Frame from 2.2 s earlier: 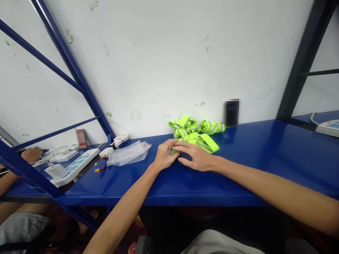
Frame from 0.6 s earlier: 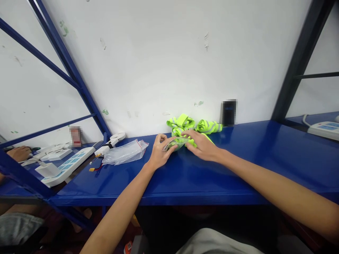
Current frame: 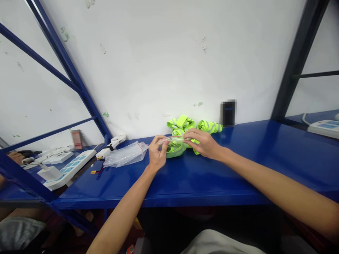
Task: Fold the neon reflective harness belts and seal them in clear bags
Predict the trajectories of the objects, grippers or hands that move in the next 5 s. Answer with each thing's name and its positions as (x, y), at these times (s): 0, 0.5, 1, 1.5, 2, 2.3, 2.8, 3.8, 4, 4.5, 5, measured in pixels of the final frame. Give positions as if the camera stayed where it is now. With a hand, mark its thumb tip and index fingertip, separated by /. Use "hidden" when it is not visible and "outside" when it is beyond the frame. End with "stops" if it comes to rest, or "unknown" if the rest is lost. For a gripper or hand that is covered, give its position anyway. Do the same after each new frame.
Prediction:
clear bag with folded neon harness: (175, 147) (172, 149) (181, 173) (181, 173) (180, 173) (180, 174) (180, 174) (179, 177) (179, 174) (181, 176) (184, 178)
left hand: (167, 141)/(169, 142) (169, 131)/(169, 139) (184, 144)/(186, 151) (182, 147)/(182, 151) (183, 145)/(183, 147) (183, 145)/(182, 146) (184, 145)/(182, 148) (183, 151)/(181, 153) (180, 149)/(178, 152) (181, 153)/(180, 156) (183, 154)/(182, 156)
right hand: (186, 142)/(182, 140) (184, 138)/(186, 138) (186, 148)/(189, 153) (184, 150)/(185, 152) (183, 150)/(184, 152) (183, 151)/(184, 151) (184, 147)/(185, 151) (182, 152)/(184, 155) (184, 150)/(185, 155) (184, 152)/(187, 157) (184, 153)/(185, 156)

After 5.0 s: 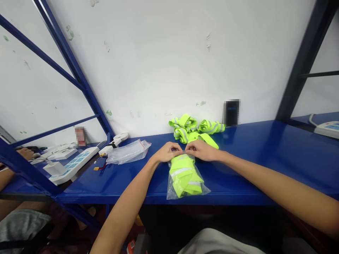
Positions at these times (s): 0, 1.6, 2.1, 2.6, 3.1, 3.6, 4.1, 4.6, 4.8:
clear bag with folded neon harness: (185, 176) (155, 131) (139, 134) stops
neon reflective harness belt: (206, 140) (206, 140) (206, 140) (201, 147) (198, 149) (202, 160) (200, 166) (197, 164) (196, 165)
left hand: (185, 153)/(184, 155) (147, 132)/(153, 137) (150, 142)/(148, 141) (165, 137)/(166, 134) (180, 150)/(185, 138) (182, 136)/(182, 133) (188, 143)/(184, 129) (181, 134)/(183, 134) (181, 134)/(184, 138)
right hand: (186, 152)/(186, 155) (169, 120)/(167, 121) (192, 133)/(190, 132) (196, 148)/(196, 144) (201, 136)/(196, 143) (197, 147)/(192, 132) (201, 132)/(199, 129) (197, 140)/(193, 143) (197, 142)/(194, 132)

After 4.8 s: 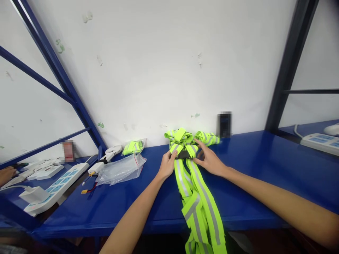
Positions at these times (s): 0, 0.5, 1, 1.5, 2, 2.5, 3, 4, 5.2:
neon reflective harness belt: (195, 190) (202, 200) (198, 200) (195, 198) (197, 199) (199, 201) (198, 201) (198, 201) (200, 202)
left hand: (178, 150)/(180, 153) (183, 155)/(180, 153) (178, 155)/(181, 153) (179, 149)/(179, 151) (185, 154)/(189, 160) (181, 152)/(184, 153) (184, 158)/(181, 149) (182, 156)/(180, 147) (179, 155)/(181, 147)
right hand: (194, 158)/(190, 147) (199, 145)/(199, 151) (190, 146)/(189, 151) (189, 158)/(187, 152) (191, 150)/(190, 151) (189, 154)/(188, 153) (193, 153)/(191, 141) (192, 152)/(190, 145) (196, 154)/(194, 138)

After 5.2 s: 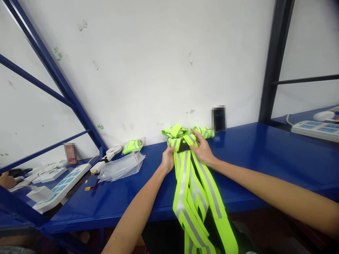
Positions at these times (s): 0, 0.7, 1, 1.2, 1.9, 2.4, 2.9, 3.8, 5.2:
neon reflective harness belt: (194, 187) (198, 184) (195, 184) (194, 184) (183, 186) (183, 183) (191, 175) (190, 167) (185, 156)
left hand: (176, 149)/(178, 142) (178, 149)/(172, 139) (176, 152)/(173, 138) (176, 153)/(175, 140) (168, 145)/(170, 136) (179, 150)/(184, 150) (180, 149)/(183, 146) (181, 148)/(181, 143) (181, 152)/(178, 138)
right hand: (192, 147)/(189, 132) (192, 144)/(187, 141) (189, 149)/(184, 138) (187, 152)/(183, 141) (185, 158)/(180, 142) (187, 150)/(183, 139) (191, 151)/(182, 146) (184, 148)/(186, 142) (185, 157)/(182, 139)

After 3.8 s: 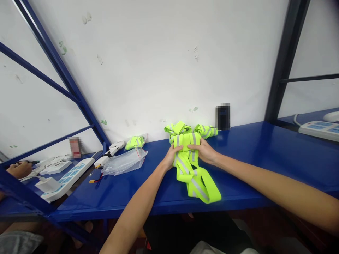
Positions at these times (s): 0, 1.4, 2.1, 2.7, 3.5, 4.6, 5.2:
neon reflective harness belt: (192, 164) (187, 153) (192, 146) (189, 144) (186, 147) (187, 151) (185, 151)
left hand: (183, 145)/(183, 140) (184, 149)/(180, 135) (193, 149)/(186, 138) (180, 156)/(184, 145) (186, 151)/(186, 148) (149, 148)/(151, 143) (142, 156)/(143, 149)
right hand: (187, 145)/(188, 139) (187, 154)/(184, 136) (192, 134)/(196, 129) (192, 135)/(195, 129) (194, 148)/(183, 145) (188, 152)/(184, 148) (187, 160)/(184, 157)

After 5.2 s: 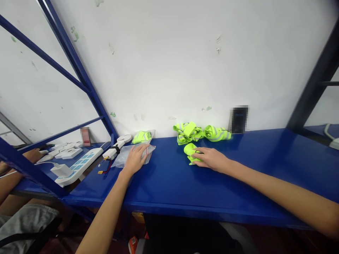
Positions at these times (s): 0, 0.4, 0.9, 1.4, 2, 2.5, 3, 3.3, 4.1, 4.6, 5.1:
neon reflective harness belt: (193, 154) (194, 155) (214, 144) (212, 145) (214, 146) (214, 149) (211, 153) (213, 150) (213, 153) (210, 155) (209, 155)
clear zip bag: (137, 154) (138, 157) (191, 164) (192, 168) (181, 155) (178, 152) (180, 155) (180, 154) (180, 154) (179, 152) (183, 154)
left hand: (149, 154)/(150, 146) (150, 153)/(152, 147) (195, 185)/(197, 167) (193, 177)/(195, 166) (199, 162)/(195, 154) (189, 158)/(189, 159) (193, 153)/(194, 154) (193, 153)/(192, 155) (192, 153)/(192, 153) (197, 153)/(198, 152) (204, 168)/(198, 142)
right hand: (195, 164)/(192, 160) (196, 162)/(193, 158) (210, 140)/(209, 138) (212, 137)/(211, 136) (213, 140)/(212, 140) (212, 141)/(211, 141) (210, 145)/(208, 144) (213, 142)/(211, 141) (210, 144)/(209, 145) (207, 146)/(205, 145) (206, 147)/(204, 147)

